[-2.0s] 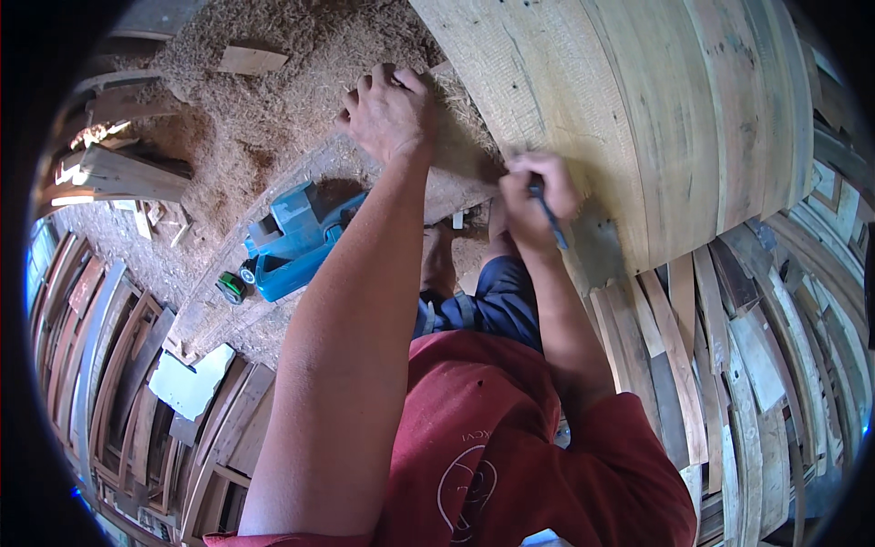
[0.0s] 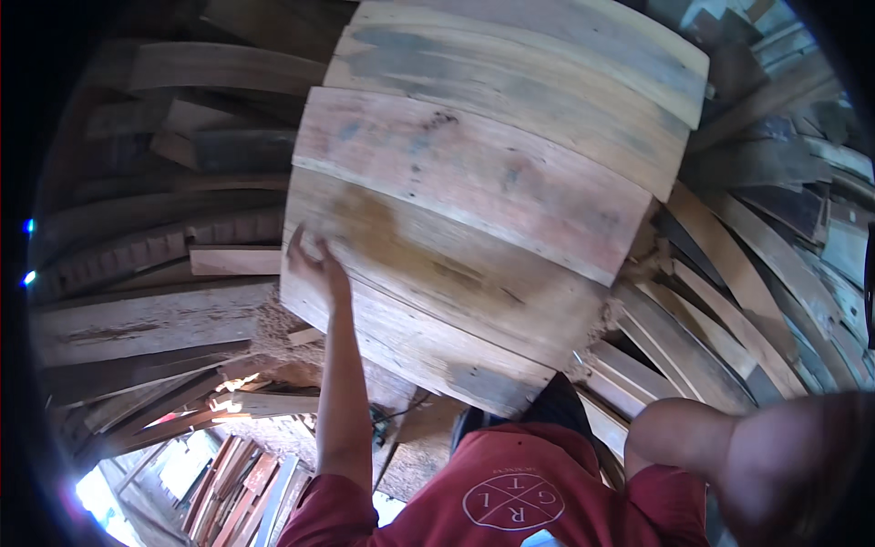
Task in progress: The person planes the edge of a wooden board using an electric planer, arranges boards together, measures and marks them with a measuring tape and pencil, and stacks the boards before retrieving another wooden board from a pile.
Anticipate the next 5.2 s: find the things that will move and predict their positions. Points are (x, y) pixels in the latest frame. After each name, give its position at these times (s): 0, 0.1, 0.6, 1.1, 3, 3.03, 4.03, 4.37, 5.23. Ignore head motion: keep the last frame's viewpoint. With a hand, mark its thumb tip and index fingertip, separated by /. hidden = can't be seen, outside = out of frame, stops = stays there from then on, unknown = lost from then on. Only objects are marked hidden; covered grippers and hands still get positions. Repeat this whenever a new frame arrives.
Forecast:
pale board with grey end patch: (410, 345) (410, 345) (410, 345) (410, 345) (410, 345) (410, 345) (481, 48) outside (497, 37)
tan wooden board: (444, 267) (444, 267) (444, 267) (444, 267) (530, 14) (530, 14) outside hidden hidden
yellowish board with grey streaks: (513, 96) (513, 96) (503, 97) (529, 19) hidden hidden hidden hidden hidden
left hand: (319, 233)/(300, 226) (328, 185)/(305, 172) (320, 61)/(309, 73) (374, 6)/outside outside outside (324, 44)/(331, 50) (323, 96)/(321, 97) (316, 46)/(337, 70)

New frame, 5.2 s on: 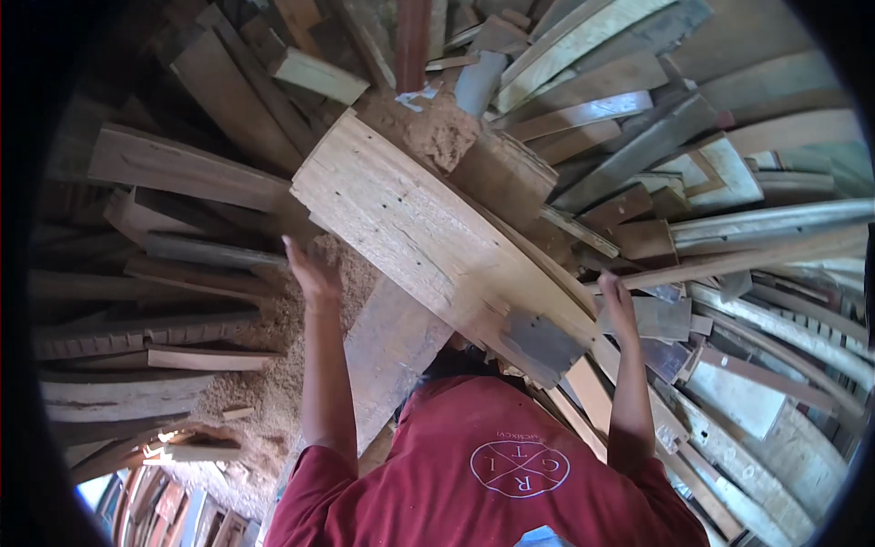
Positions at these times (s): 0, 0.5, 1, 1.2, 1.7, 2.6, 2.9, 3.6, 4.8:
teal electric planer: (292, 502) (292, 502) (292, 502) (292, 502) (292, 502) (292, 502) (292, 502) (292, 502) (305, 474)
pale board with grey end patch: (437, 249) (437, 249) (438, 239) (427, 245) (438, 258) (503, 173) (500, 188) stops
left hand: (284, 239)/(296, 235) (364, 285)/(351, 267) (420, 277)/(384, 263) (413, 279)/(385, 267) (312, 231)/(332, 214) (383, 123)/(343, 141) (377, 217)/(321, 200) (400, 474)/(398, 470) (349, 529)/(347, 526)
right hand: (601, 277)/(604, 267) (466, 177)/(451, 153) (468, 182)/(455, 187) (448, 179)/(428, 177) (612, 333)/(584, 322) (635, 248)/(612, 239) (636, 268)/(621, 259) (429, 380)/(431, 361) (304, 486)/(306, 471)

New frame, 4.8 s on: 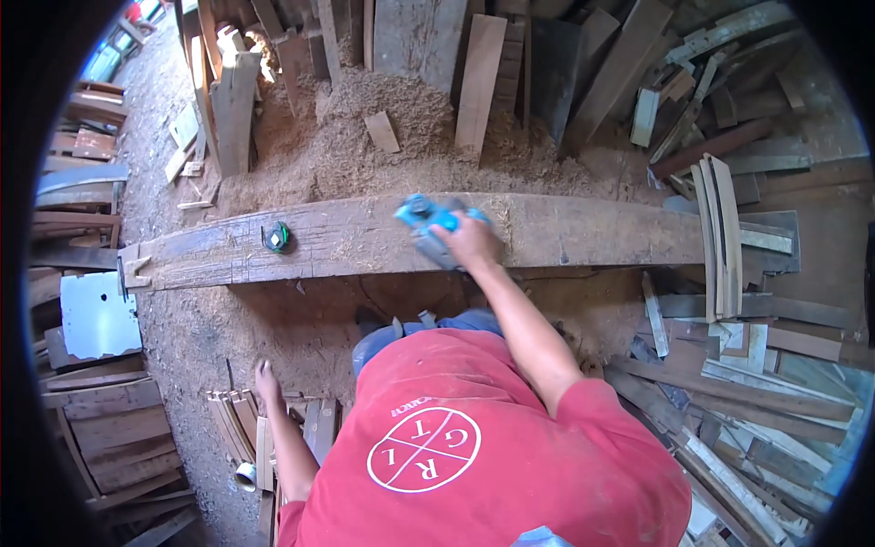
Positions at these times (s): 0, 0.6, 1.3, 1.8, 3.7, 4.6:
teal electric planer: (437, 226) (622, 237) (606, 233) hidden hidden hidden
green and black tape measure: (278, 238) (285, 237) (524, 250) (514, 243) hidden hidden
left hand: (267, 361)/(260, 358) (296, 229)/(286, 224) (523, 261)/(526, 231) (366, 374)/(358, 375) (191, 424)/(200, 423) (182, 441)/(188, 441)
right hand: (434, 228)/(455, 223) (634, 221)/(632, 233) (618, 213)/(615, 219) (468, 198)/(463, 172) (175, 299)/(177, 297) (107, 377)/(107, 375)

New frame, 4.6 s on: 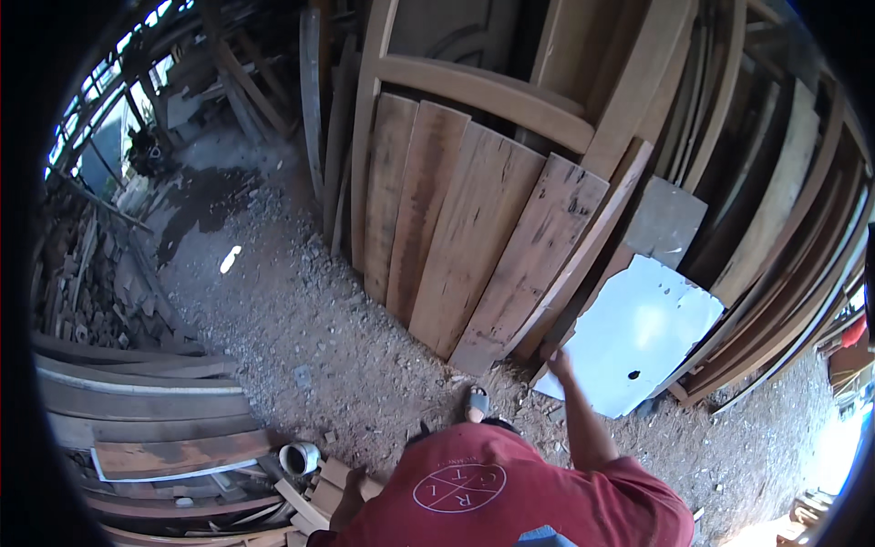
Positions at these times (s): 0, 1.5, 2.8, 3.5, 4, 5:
wide brown plank with dark marks: (472, 239) (469, 232) (387, 397) (373, 392) (378, 387) (385, 373)
left hand: (375, 462)/(372, 461) (380, 439)/(379, 443) (300, 386)/(302, 390) (303, 402)/(305, 407) stops
right hand: (545, 349)/(548, 345) (538, 189)/(546, 166) (409, 388)/(415, 376) (393, 374)/(395, 370) (406, 370)/(407, 363) (400, 372)/(414, 361)

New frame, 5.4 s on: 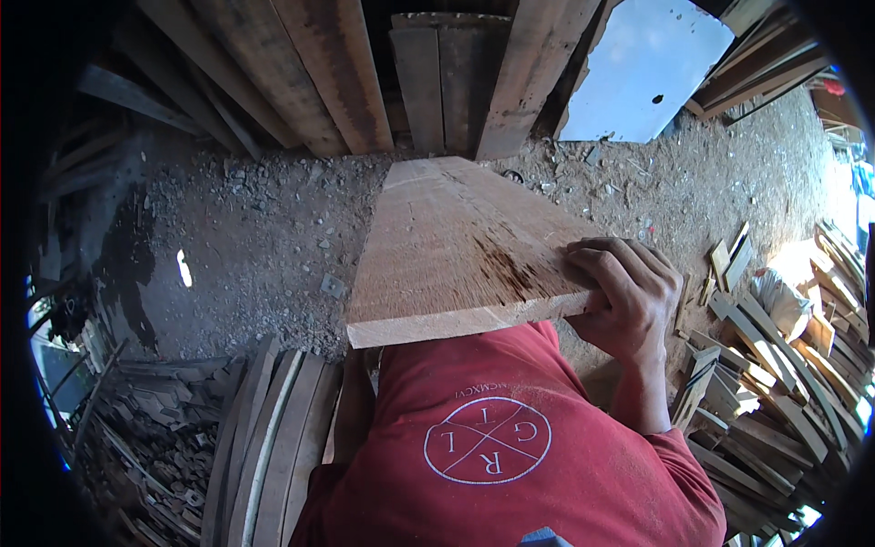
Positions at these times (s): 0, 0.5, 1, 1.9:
wide brown plank with dark marks: (458, 246) (477, 251) (541, 234) (557, 201)
left hand: (370, 312)/(372, 311) (371, 309)/(374, 308) (378, 306)/(381, 303) (400, 251)/(402, 249)
right hand: (581, 275)/(582, 263) (601, 288)/(599, 275) (657, 277)/(669, 248) (684, 280)/(700, 259)

